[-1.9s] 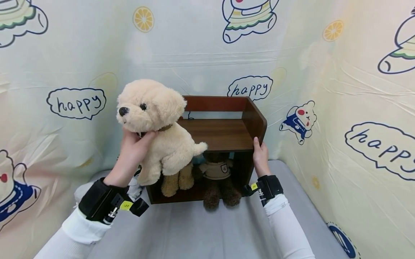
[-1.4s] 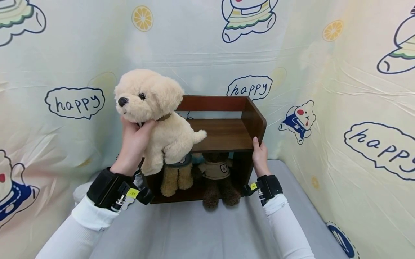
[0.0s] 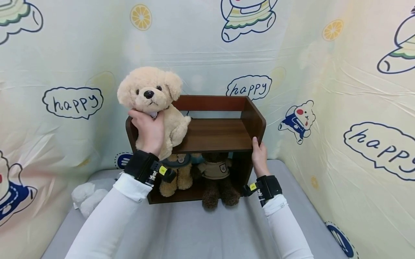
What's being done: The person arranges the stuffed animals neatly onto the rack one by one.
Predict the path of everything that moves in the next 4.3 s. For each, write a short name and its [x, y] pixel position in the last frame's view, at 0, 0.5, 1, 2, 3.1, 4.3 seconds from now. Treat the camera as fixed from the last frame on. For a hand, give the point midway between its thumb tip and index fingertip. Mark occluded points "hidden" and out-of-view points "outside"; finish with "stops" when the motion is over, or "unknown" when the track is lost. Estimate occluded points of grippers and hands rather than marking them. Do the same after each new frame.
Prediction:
left hand: [143, 106] [145, 107] [148, 108] [155, 116] [156, 115] [152, 137]

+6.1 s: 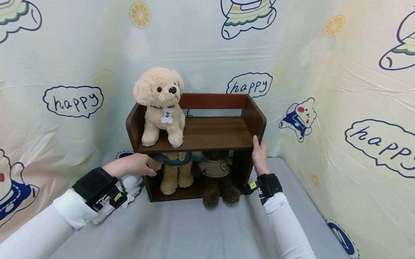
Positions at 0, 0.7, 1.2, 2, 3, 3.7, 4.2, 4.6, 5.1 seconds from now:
grey and white plush husky: [122, 196] [122, 196] [122, 196] [122, 196] [122, 196] [122, 196] [122, 196] [114, 190] [113, 189]
left hand: [146, 176] [135, 181] unknown

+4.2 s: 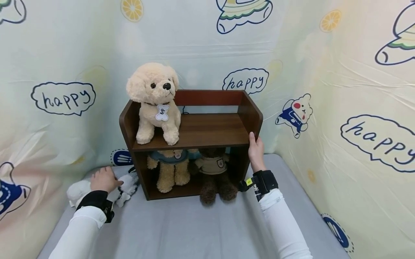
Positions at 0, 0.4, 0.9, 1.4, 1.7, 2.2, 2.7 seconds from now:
grey and white plush husky: [105, 191] [105, 190] [104, 190] [104, 193] [104, 194] [103, 197] [102, 201]
left hand: [109, 180] [111, 181] [109, 183] [108, 187] [108, 188] [108, 192] [107, 196]

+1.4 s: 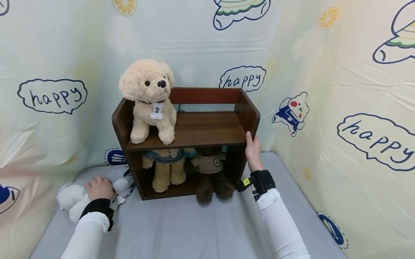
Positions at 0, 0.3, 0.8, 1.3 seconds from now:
left hand: [101, 187] [101, 189] [102, 192] [101, 197]

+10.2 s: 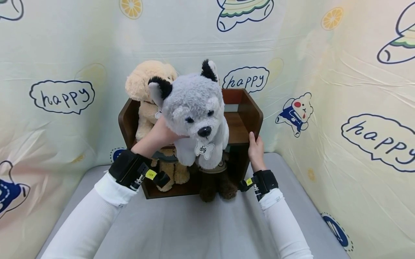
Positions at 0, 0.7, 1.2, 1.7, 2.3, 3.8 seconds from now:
grey and white plush husky: hidden [202, 108] [206, 103] [207, 105] [209, 105] [215, 101]

